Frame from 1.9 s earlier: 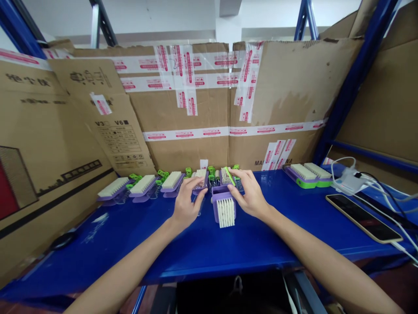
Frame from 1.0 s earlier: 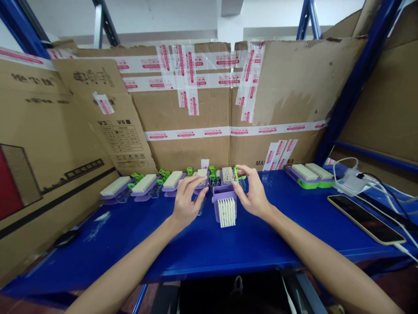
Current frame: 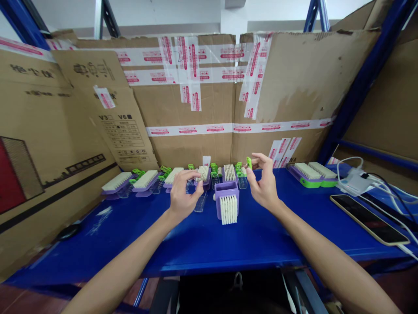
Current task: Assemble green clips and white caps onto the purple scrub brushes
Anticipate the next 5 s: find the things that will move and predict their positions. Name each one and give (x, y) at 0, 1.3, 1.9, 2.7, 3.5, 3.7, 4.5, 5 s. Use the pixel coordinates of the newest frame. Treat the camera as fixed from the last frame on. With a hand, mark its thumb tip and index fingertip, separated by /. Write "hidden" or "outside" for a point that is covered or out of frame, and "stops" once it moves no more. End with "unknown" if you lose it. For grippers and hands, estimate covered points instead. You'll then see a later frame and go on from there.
green clip insert: (250, 164) (240, 170) (253, 165) (257, 151) (236, 137) (235, 140) (229, 154) (228, 167)
left hand: (199, 180)/(199, 177) (202, 183)/(204, 176) (203, 182)/(206, 177) (209, 189)/(211, 171) (207, 187)/(210, 172) (208, 190)/(211, 173) (210, 197)/(215, 176) (211, 197)/(216, 177)
right hand: (248, 169)/(252, 155) (240, 178)/(244, 166) (247, 173)/(254, 162) (254, 156)/(258, 147) (232, 144)/(226, 136) (231, 148)/(224, 141) (228, 162)/(224, 157) (227, 175)/(227, 171)

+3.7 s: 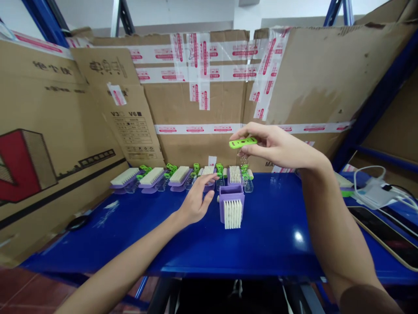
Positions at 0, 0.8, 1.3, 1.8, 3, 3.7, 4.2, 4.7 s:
green clip insert: (243, 142) (236, 157) (234, 170) (233, 172) (229, 185) stops
left hand: (211, 192)/(216, 175) (214, 200)/(219, 178) (214, 200)/(220, 179) (215, 202)/(221, 180) (217, 202)/(222, 182) stops
right hand: (238, 150)/(231, 143) (234, 165)/(230, 160) (233, 178)/(233, 174) (231, 180)/(232, 174) (232, 193)/(231, 186) (230, 195)/(228, 187) (228, 198)/(228, 187) (227, 198)/(227, 187)

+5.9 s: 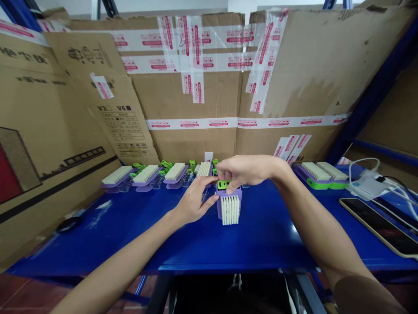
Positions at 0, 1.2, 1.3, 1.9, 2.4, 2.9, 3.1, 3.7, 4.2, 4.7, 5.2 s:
left hand: (217, 196)/(218, 179) (217, 196)/(221, 186) (217, 196)/(221, 187) (217, 195)/(222, 188) (218, 195)/(221, 183) (219, 198)/(222, 183) (218, 199)/(223, 186) (219, 200)/(224, 187) (219, 199)/(224, 188) (220, 199)/(221, 180) (221, 197)/(223, 180)
right hand: (225, 197)/(226, 183) (223, 193)/(225, 183) (223, 193)/(226, 183) (224, 193)/(226, 184) (225, 184)/(226, 180) (234, 199)/(232, 181) (232, 203)/(230, 184) (231, 201)/(230, 187) (230, 204)/(229, 185) (230, 209)/(225, 187) (228, 207)/(222, 189)

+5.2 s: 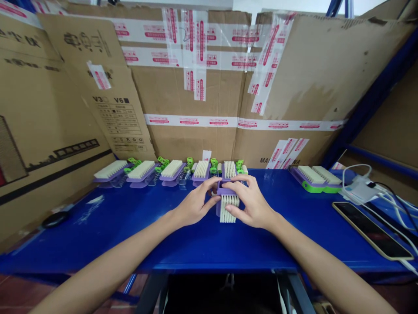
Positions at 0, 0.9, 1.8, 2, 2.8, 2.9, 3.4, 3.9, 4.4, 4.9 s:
left hand: (218, 197)/(221, 179) (218, 198)/(219, 176) (214, 192)/(212, 186) (214, 191)/(215, 185) (216, 196)/(217, 193) stops
right hand: (225, 207)/(220, 188) (227, 202)/(236, 175) (222, 213)/(231, 177) (221, 216)/(231, 176) (225, 197)/(233, 171) (223, 198)/(230, 174) (220, 203)/(228, 177) (221, 205)/(232, 182) (222, 206)/(233, 180) (223, 208)/(232, 183)

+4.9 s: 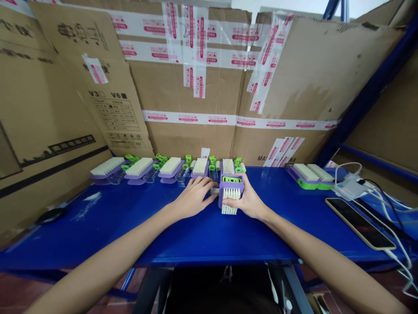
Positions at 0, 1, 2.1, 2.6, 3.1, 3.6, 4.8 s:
purple scrub brush with white bristles: (231, 194) (241, 185) (244, 182) (244, 183) (244, 183) (242, 184) (238, 188)
green clip insert: (231, 180) (242, 170) (245, 168) (245, 168) (245, 169) (243, 170) (239, 172)
right hand: (222, 203)/(231, 180) (233, 195)/(237, 168) (238, 194)/(240, 167) (242, 179)/(246, 168) (237, 186)/(245, 167) (235, 189)/(243, 167) (232, 195)/(240, 166)

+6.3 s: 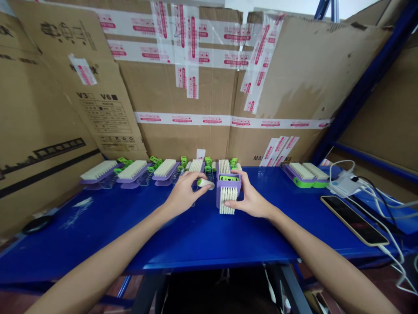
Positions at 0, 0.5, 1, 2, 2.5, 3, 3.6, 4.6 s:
purple scrub brush with white bristles: (228, 194) (221, 198) (214, 202) (215, 203) (214, 202) (214, 202) (217, 210) (219, 210)
green clip insert: (229, 178) (221, 181) (219, 185) hidden hidden hidden hidden hidden
white oblong cap: (206, 184) (198, 173) (208, 181) (214, 180) (213, 180) (214, 181) (219, 187) (218, 185)
left hand: (209, 184)/(206, 181) (199, 175)/(192, 169) (208, 185)/(202, 176) (212, 186)/(208, 175) (211, 184)/(207, 178) (213, 186)/(206, 179) (219, 194)/(212, 184) (215, 191)/(213, 183)
right hand: (224, 205)/(229, 172) (216, 211)/(223, 177) (209, 219)/(216, 180) (225, 200)/(222, 177) (224, 200)/(222, 176) (224, 198)/(222, 176) (229, 193)/(228, 185) (227, 192)/(226, 183)

